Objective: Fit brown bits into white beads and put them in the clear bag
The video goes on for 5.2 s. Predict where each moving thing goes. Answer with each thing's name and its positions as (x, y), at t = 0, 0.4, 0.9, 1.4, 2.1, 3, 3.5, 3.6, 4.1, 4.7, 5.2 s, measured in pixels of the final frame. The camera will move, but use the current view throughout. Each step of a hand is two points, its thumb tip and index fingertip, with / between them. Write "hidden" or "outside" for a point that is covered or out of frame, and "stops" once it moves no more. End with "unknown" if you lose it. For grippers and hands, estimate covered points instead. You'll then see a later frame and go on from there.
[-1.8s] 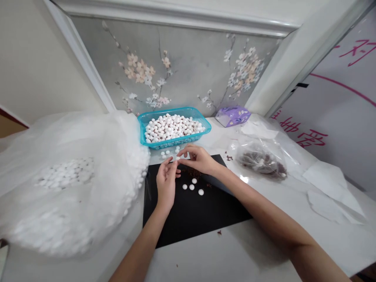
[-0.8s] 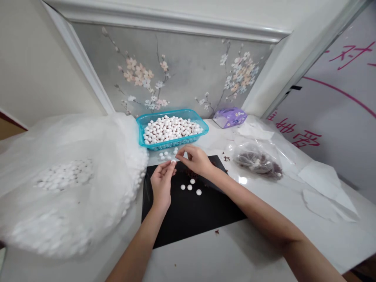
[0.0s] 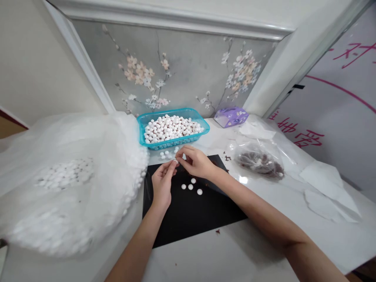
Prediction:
white bead: (176, 160) (175, 160) (175, 162) (182, 170) stops
white bead: hidden hidden hidden (171, 154) (177, 162) (175, 162) (178, 161) stops
left hand: (176, 163)/(175, 161) (175, 163)/(175, 161) (175, 164)/(175, 163) (183, 174)/(185, 171) (175, 163)/(176, 163) (177, 163)/(175, 162) (178, 163)/(177, 160) stops
right hand: (179, 160)/(177, 160) (178, 163)/(176, 160) (179, 165)/(175, 163) (170, 158)/(170, 156) (179, 164)/(178, 159) (187, 162)/(185, 163) (183, 159)/(182, 156) (182, 160)/(182, 157) (181, 162)/(183, 161) (181, 166)/(182, 163) (181, 166)/(182, 161)

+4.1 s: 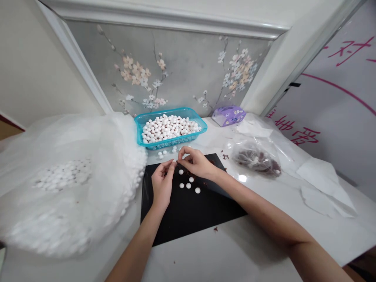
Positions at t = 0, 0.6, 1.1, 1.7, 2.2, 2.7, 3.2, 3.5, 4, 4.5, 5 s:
white bead: (175, 161) (175, 162) (177, 162) (180, 164) (175, 161) (173, 163) (174, 163) (173, 162) (177, 168) (174, 174) (174, 174)
white bead: hidden hidden hidden hidden hidden hidden hidden hidden hidden (176, 156) (166, 160)
left hand: (175, 163)/(175, 161) (175, 164)/(175, 160) (177, 164)/(177, 160) (179, 167)/(181, 163) (175, 164)/(175, 161) (172, 163)/(174, 167) (172, 163)/(174, 166) (172, 162)/(174, 167) (177, 169)/(178, 168) (169, 163)/(171, 159) (167, 163)/(164, 158)
right hand: (179, 161)/(181, 161) (179, 166)/(180, 162) (179, 166)/(179, 160) (181, 168)/(181, 164) (176, 164)/(178, 158) (174, 166)/(175, 163) (173, 168)/(177, 160) (172, 167)/(177, 163) (185, 149)/(180, 144) (178, 157)/(173, 148) (177, 165)/(173, 163)

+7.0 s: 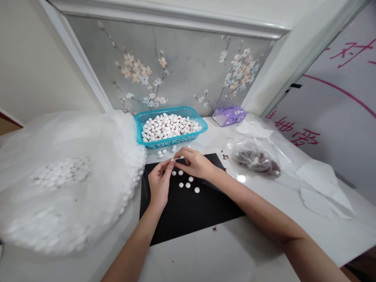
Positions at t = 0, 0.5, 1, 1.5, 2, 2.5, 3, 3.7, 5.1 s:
white bead: (173, 160) (173, 159) (173, 159) (175, 162) (179, 169) stops
white bead: hidden hidden hidden hidden (200, 152) (204, 150) (176, 161) (170, 160) (174, 162)
right hand: (176, 164)/(175, 161) (174, 163)/(174, 160) (175, 165)/(174, 161) (189, 151)/(185, 150) (197, 156)/(193, 152) (203, 154)/(199, 151) (179, 163)/(178, 160) (181, 160)/(181, 161) (176, 162)/(177, 159)

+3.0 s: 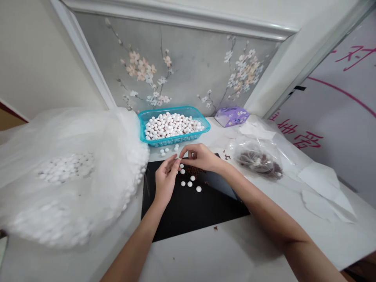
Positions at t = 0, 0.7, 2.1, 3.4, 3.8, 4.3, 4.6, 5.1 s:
white bead: (179, 159) (172, 158) (177, 160) (172, 166) (175, 172) (173, 170) stops
white bead: hidden hidden hidden hidden (175, 153) (175, 165) (170, 165) (169, 163)
left hand: (179, 161)/(177, 154) (173, 160)/(172, 157) (177, 162)/(177, 159) (170, 164)/(174, 164) (175, 173)/(178, 170) (173, 166)/(174, 162) (169, 165)/(170, 163) (170, 165)/(170, 163)
right hand: (181, 161)/(181, 158) (184, 159)/(183, 159) (179, 160)/(180, 158) (176, 169)/(171, 166) (176, 154)/(174, 152) (177, 169)/(173, 167) (185, 163)/(181, 163) (186, 166)/(183, 167)

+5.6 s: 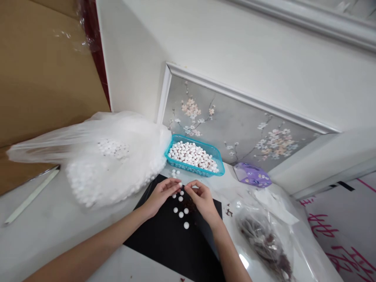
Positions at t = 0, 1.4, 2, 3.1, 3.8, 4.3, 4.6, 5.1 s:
white bead: hidden hidden (177, 172) (176, 201) (181, 199) (178, 187) (178, 188) (183, 191)
left hand: (180, 185)/(181, 182) (181, 188)/(183, 187) (174, 191)/(177, 192) (178, 203)/(180, 201) (180, 200)/(182, 197) (179, 189)/(177, 187) (179, 188)/(177, 187) (183, 191)/(185, 188)
right hand: (186, 186)/(187, 189) (183, 188)/(187, 192) (178, 173)/(176, 173) (188, 199)/(187, 202) (189, 197)/(189, 201) (192, 197)/(190, 199) (196, 198)/(191, 197) (193, 189)/(191, 191)

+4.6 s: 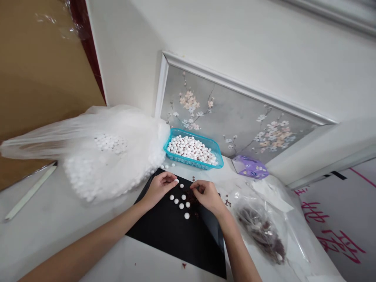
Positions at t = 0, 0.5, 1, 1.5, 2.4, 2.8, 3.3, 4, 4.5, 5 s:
white bead: (177, 181) (182, 184) (182, 186) (182, 185) (182, 184) (182, 184) (182, 184) (182, 185) (176, 181) (181, 196)
left hand: (178, 181)/(176, 180) (182, 184)/(184, 181) (183, 187)/(184, 184) (182, 186)/(182, 185) (182, 184)/(181, 185) (182, 183)/(180, 185) (181, 184)/(181, 187) (180, 183)/(181, 185) (176, 178)/(178, 175) (186, 201)/(184, 198)
right hand: (195, 190)/(190, 189) (192, 182)/(190, 184) (190, 185)/(185, 189) (189, 189)/(182, 188) (187, 186)/(185, 184) (185, 188)/(181, 184) (183, 188)/(182, 187) (181, 187)/(182, 186) (186, 179)/(186, 181) (173, 167)/(170, 167)

